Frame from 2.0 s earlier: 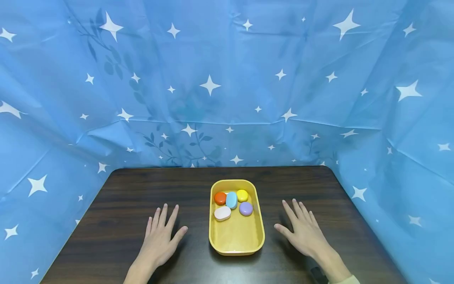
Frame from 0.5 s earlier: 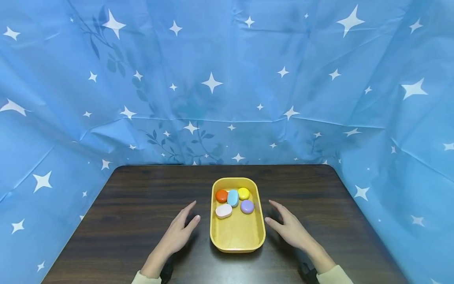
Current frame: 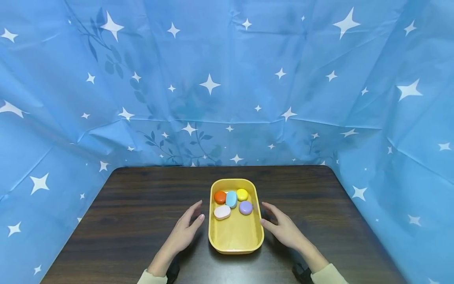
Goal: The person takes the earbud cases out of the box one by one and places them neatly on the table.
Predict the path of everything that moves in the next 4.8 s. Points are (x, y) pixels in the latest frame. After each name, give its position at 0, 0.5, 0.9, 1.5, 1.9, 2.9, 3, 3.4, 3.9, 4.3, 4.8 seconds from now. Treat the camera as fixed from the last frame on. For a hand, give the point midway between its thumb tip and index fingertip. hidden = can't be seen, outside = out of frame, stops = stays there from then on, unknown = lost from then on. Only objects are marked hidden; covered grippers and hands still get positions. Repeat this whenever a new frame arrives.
yellow plastic box: (236, 217) (236, 216) (236, 216) (232, 216) (226, 217) (216, 216) (214, 217) (210, 216) (205, 216) stops
light blue earbud case: (231, 200) (231, 200) (231, 200) (228, 200) (224, 199) (216, 200) (215, 200) (211, 200) (207, 199) stops
pale pink earbud case: (222, 212) (222, 212) (222, 212) (219, 212) (214, 212) (206, 212) (204, 212) (200, 212) (196, 212) stops
left hand: (206, 209) (213, 212) (215, 212) (212, 212) (207, 212) (197, 211) (195, 211) (190, 211) (186, 211) stops
right hand: (265, 211) (262, 212) (261, 212) (258, 212) (253, 211) (243, 212) (241, 212) (237, 212) (233, 212) stops

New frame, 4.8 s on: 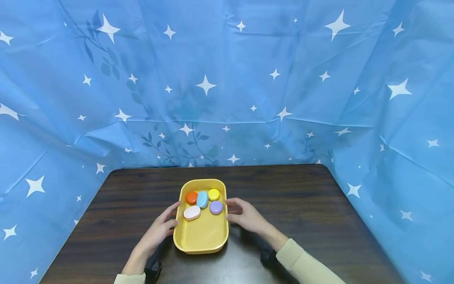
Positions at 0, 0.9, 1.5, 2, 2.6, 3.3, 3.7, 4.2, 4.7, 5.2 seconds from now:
right hand: (229, 209) (227, 196) (220, 194) (214, 195) (209, 195) (205, 198) (202, 202) (201, 205) (202, 208) (203, 209)

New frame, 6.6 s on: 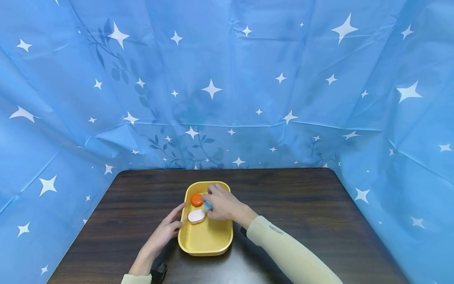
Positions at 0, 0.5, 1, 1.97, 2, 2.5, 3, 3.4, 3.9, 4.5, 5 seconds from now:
light blue earbud case: (209, 205) (212, 205) (219, 202) (235, 190) (236, 190) (242, 189) (245, 190) (245, 192) (247, 194) stops
right hand: (208, 208) (212, 206) (218, 205) (235, 191) (236, 191) (242, 190) (245, 191) stops

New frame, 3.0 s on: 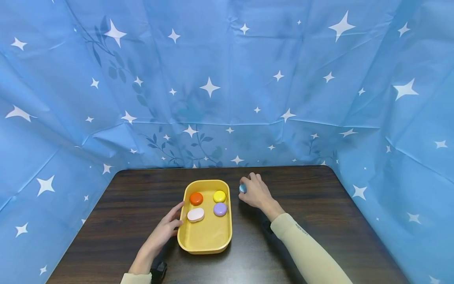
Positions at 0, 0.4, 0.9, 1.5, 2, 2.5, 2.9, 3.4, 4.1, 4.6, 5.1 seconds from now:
right hand: (244, 189) (245, 192) (247, 194) (248, 192) (246, 190) (244, 192) (239, 193) (232, 198) (220, 205) (213, 204) (205, 210)

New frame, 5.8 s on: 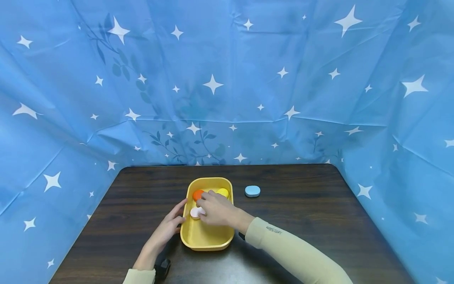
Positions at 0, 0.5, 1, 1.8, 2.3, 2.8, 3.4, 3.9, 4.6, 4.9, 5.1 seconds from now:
pale pink earbud case: (196, 212) (196, 212) (195, 214) (195, 216) (198, 217) (201, 219) (205, 218) (207, 216) (210, 212) (213, 209) (215, 209)
right hand: (202, 213) (198, 216) (198, 222) (198, 222) (199, 223) (204, 225) (206, 222) (208, 219) (212, 215) (215, 212) (217, 211)

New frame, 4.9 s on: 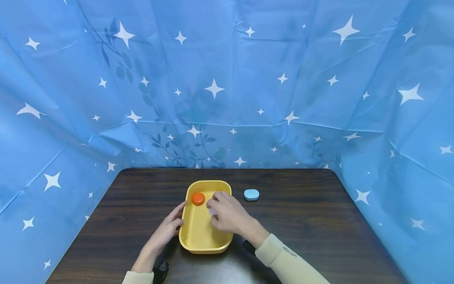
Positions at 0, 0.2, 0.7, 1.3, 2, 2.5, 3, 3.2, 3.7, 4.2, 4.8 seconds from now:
pale pink earbud case: (213, 211) (215, 211) (223, 207) (233, 202) (242, 198) (249, 194) (257, 190) (259, 190) (264, 189) (265, 190) (265, 192)
right hand: (214, 214) (216, 213) (223, 208) (233, 203) (244, 200) (250, 195) (258, 192) (260, 191) (265, 190) (267, 192) (267, 193)

